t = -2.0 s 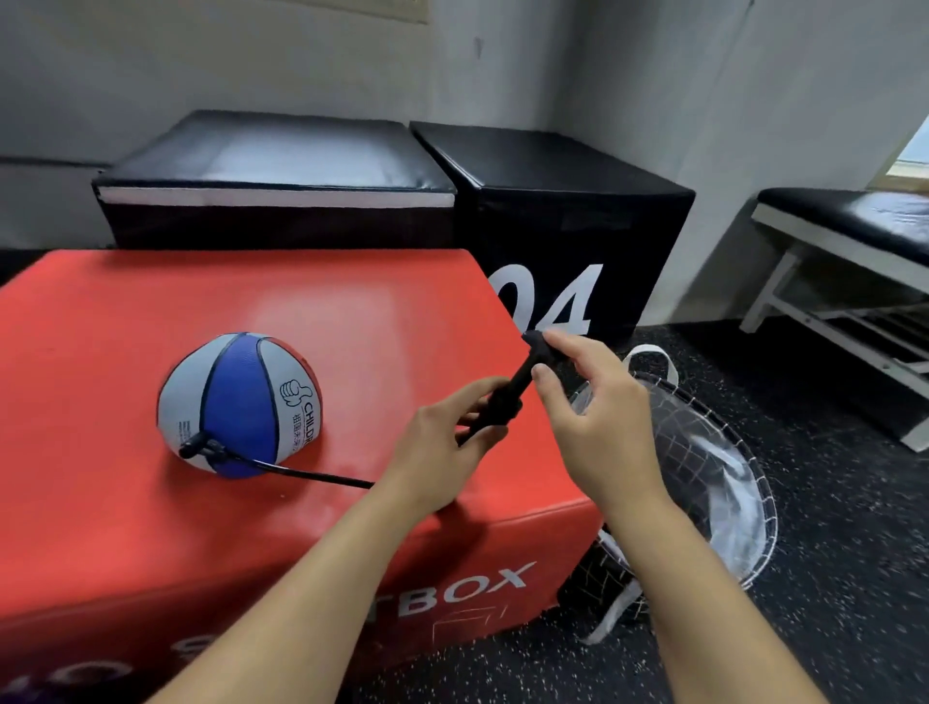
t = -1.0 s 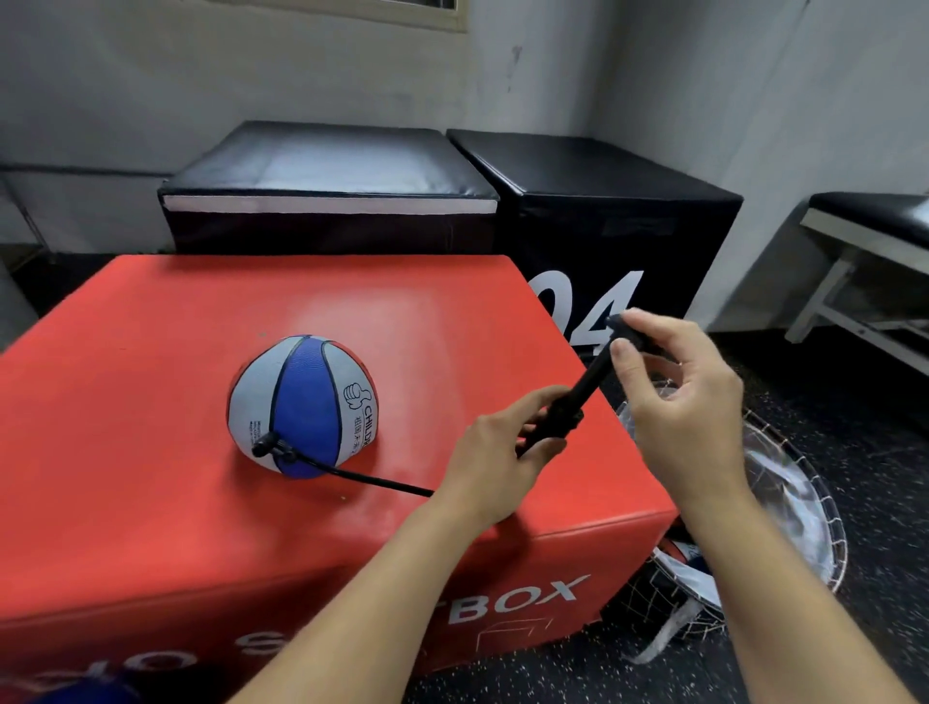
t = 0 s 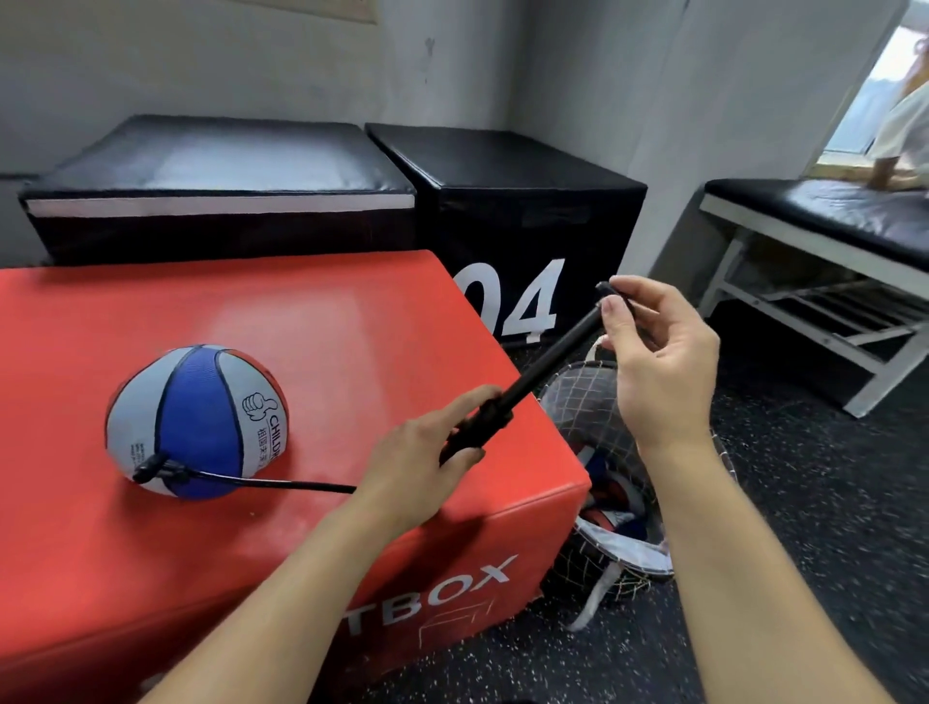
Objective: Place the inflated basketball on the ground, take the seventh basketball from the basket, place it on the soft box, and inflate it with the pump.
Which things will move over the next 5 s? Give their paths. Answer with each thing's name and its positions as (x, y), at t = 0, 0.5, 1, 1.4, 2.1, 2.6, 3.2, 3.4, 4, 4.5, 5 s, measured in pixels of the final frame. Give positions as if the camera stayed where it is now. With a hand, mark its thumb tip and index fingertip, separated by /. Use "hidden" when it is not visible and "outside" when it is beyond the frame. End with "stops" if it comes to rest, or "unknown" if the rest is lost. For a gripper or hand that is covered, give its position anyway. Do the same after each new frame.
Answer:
black hand pump with hose: (486, 422) (478, 424) (489, 424) (485, 427) (473, 434) (487, 426) (463, 423) (475, 423) (485, 421) (468, 424) (487, 419)
right hand: (614, 298)/(613, 281) (524, 378)/(521, 350) (558, 354)/(557, 335) (600, 316)/(594, 305) (511, 397)/(515, 374) (612, 309)/(613, 287) (494, 384)/(493, 360) (510, 385)/(512, 363) (581, 327)/(583, 308) (501, 386)/(500, 365) (609, 307)/(615, 282)

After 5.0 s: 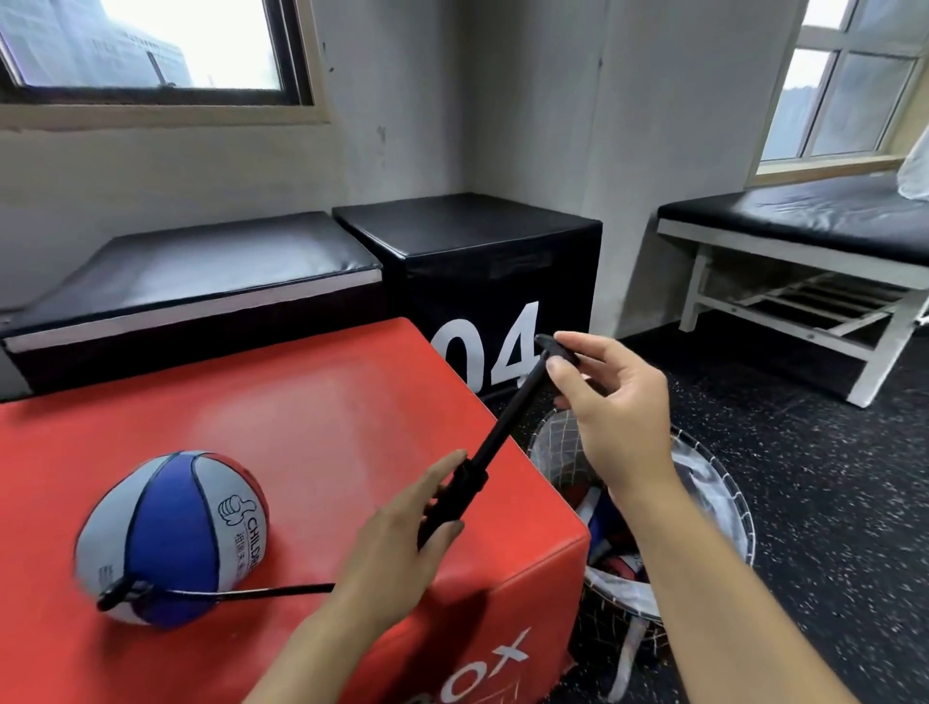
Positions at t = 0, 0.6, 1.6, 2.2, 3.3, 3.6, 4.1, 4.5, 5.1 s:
black hand pump with hose: (459, 492) (418, 503) (437, 497) (456, 493) (458, 494) (478, 493) (444, 495) (432, 499) (463, 493)
left hand: (460, 521)/(467, 448) (451, 514)/(438, 440) (472, 514)/(452, 439) (471, 506)/(476, 460) (463, 502)/(476, 454) (474, 508)/(489, 466) (458, 500)/(454, 446) (459, 498)/(452, 445) (470, 507)/(478, 465)
right hand: (556, 360)/(557, 336) (436, 457)/(426, 437) (476, 418)/(475, 400) (494, 429)/(493, 414) (486, 463)/(488, 445) (582, 382)/(587, 360) (486, 417)/(488, 389) (451, 466)/(452, 441) (566, 356)/(564, 345)

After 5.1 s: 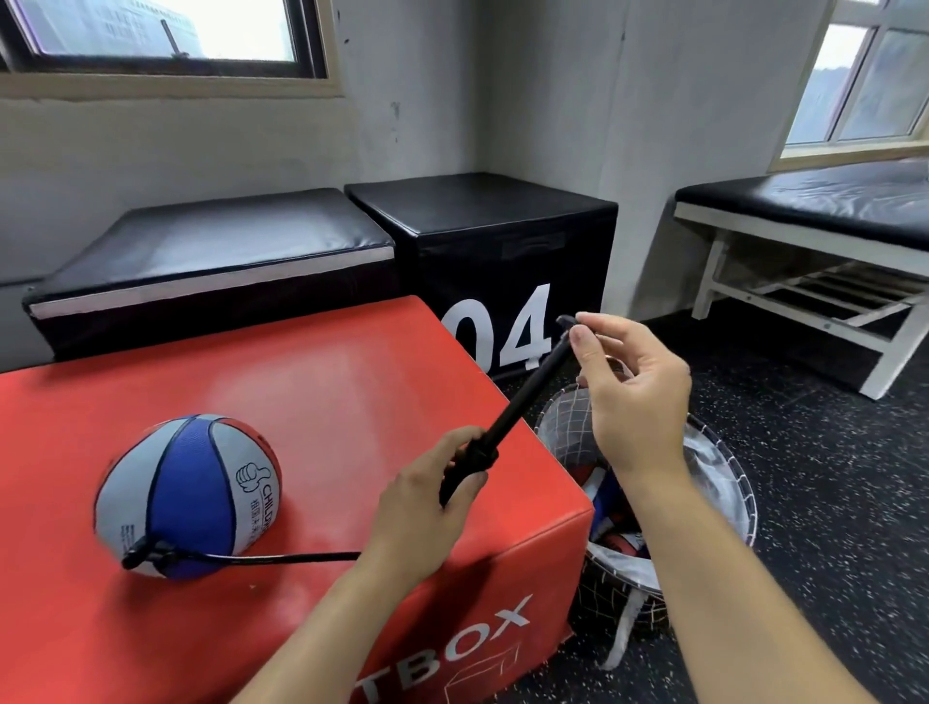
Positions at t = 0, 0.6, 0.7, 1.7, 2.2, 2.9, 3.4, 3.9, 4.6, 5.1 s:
black hand pump with hose: (473, 460) (438, 467) (437, 463) (451, 463) (460, 460) (446, 462) (460, 460) (475, 460) (434, 466) (473, 461)
left hand: (479, 475)/(488, 435) (465, 467)/(452, 405) (456, 460)/(457, 414) (470, 472)/(459, 408) (481, 468)/(484, 426) (477, 475)/(455, 407) (477, 467)/(484, 421) (485, 479)/(493, 436) (460, 473)/(446, 410) (481, 480)/(494, 438)
right hand: (579, 329)/(577, 318) (454, 419)/(453, 409) (456, 425)/(455, 406) (491, 400)/(487, 385) (503, 402)/(498, 382) (484, 400)/(476, 381) (490, 426)/(487, 406) (586, 346)/(584, 323) (459, 428)/(448, 405) (575, 347)/(576, 328)

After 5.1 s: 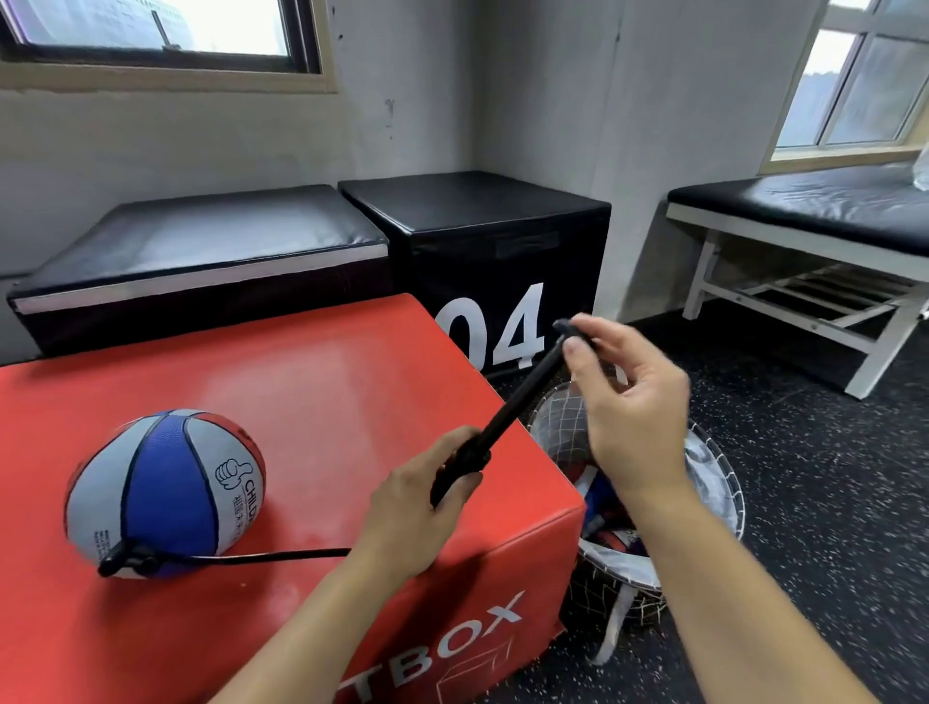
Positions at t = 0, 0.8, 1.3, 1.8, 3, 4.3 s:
black hand pump with hose: (466, 459) (424, 468) (452, 461) (448, 461) (455, 459) (456, 454)
left hand: (474, 477)/(487, 435) (456, 468)/(436, 402) (468, 470)/(472, 435) (463, 477)/(450, 410) (471, 477)/(475, 432) (465, 467)/(471, 429)
right hand: (568, 345)/(568, 326) (447, 430)/(438, 410) (499, 391)/(496, 367) (521, 359)/(518, 340) (564, 338)/(561, 318) (559, 331)/(558, 310)

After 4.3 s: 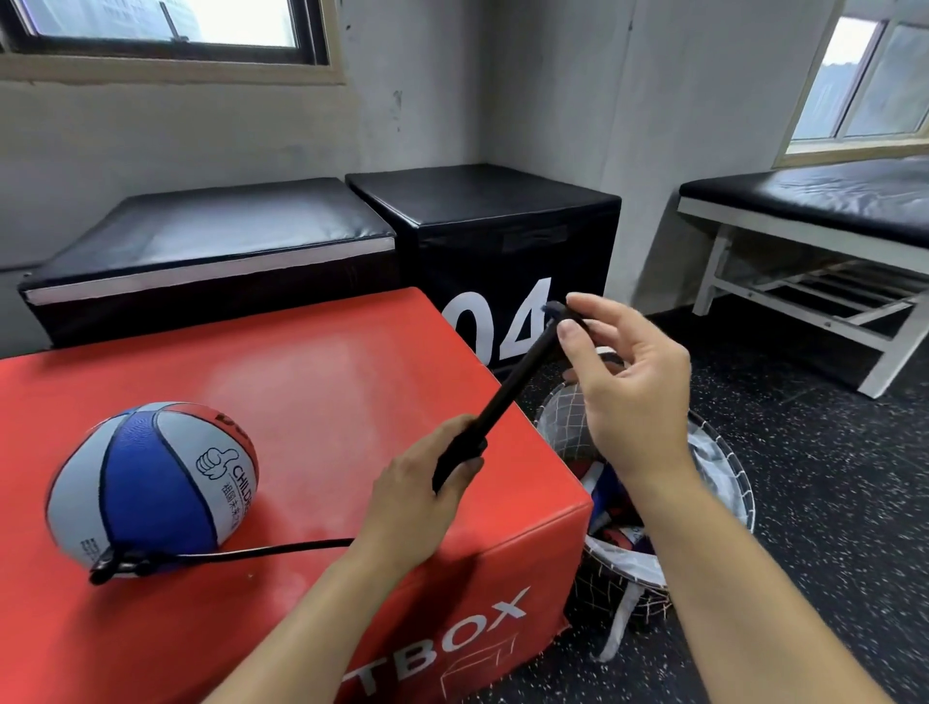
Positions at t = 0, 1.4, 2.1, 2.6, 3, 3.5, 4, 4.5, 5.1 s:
black hand pump with hose: (463, 449) (454, 445) (421, 456) (456, 445) (455, 453) (421, 458) (453, 448) (464, 451) (429, 458)
left hand: (472, 462)/(479, 424) (465, 459)/(473, 423) (458, 457)/(434, 391) (463, 461)/(474, 423) (475, 469)/(468, 417) (443, 462)/(421, 400) (461, 462)/(469, 415) (471, 469)/(477, 422) (433, 468)/(413, 403)
right hand: (569, 325)/(569, 303) (553, 328)/(546, 309) (446, 412)/(433, 395) (520, 364)/(512, 347) (560, 327)/(553, 310) (457, 395)/(445, 378) (492, 402)/(484, 384) (581, 334)/(574, 316) (473, 391)/(463, 374)

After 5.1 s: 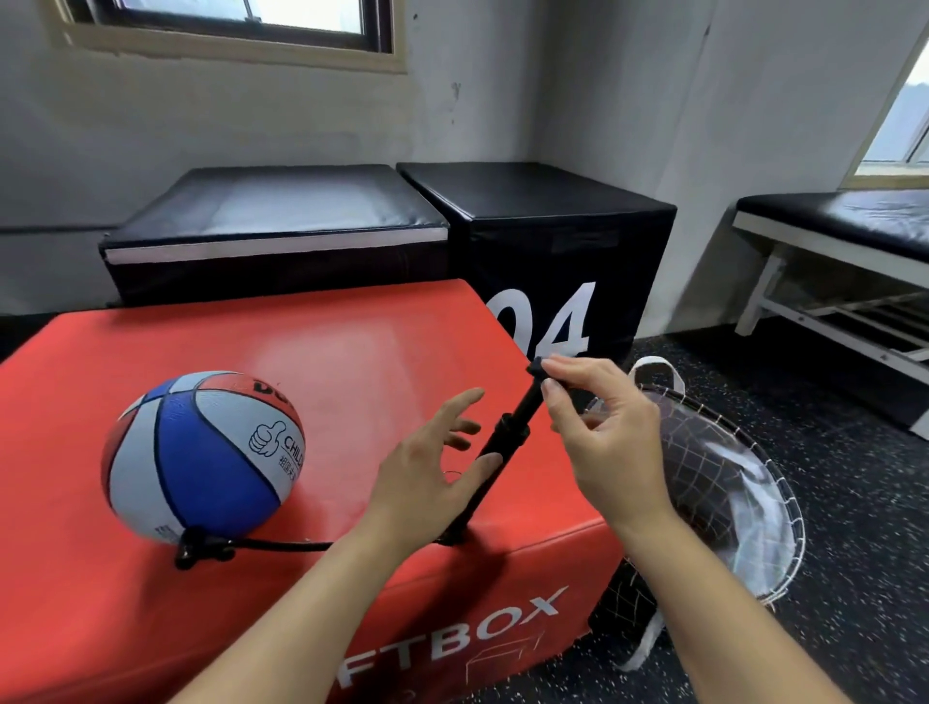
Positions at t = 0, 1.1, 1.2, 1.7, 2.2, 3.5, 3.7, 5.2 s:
black hand pump with hose: (498, 446) (532, 448) (527, 451) (514, 445) (499, 448) stops
left hand: (499, 456)/(483, 391) (533, 476)/(541, 416) (535, 481)/(531, 404) (518, 470)/(506, 393) (528, 459)/(516, 392) stops
right hand: (550, 384)/(541, 368) (669, 338)/(664, 319) (663, 336)/(658, 316) (600, 365)/(592, 346) (532, 415)/(523, 396) (543, 395)/(534, 379) (539, 410)/(529, 394) (536, 406)/(526, 390)

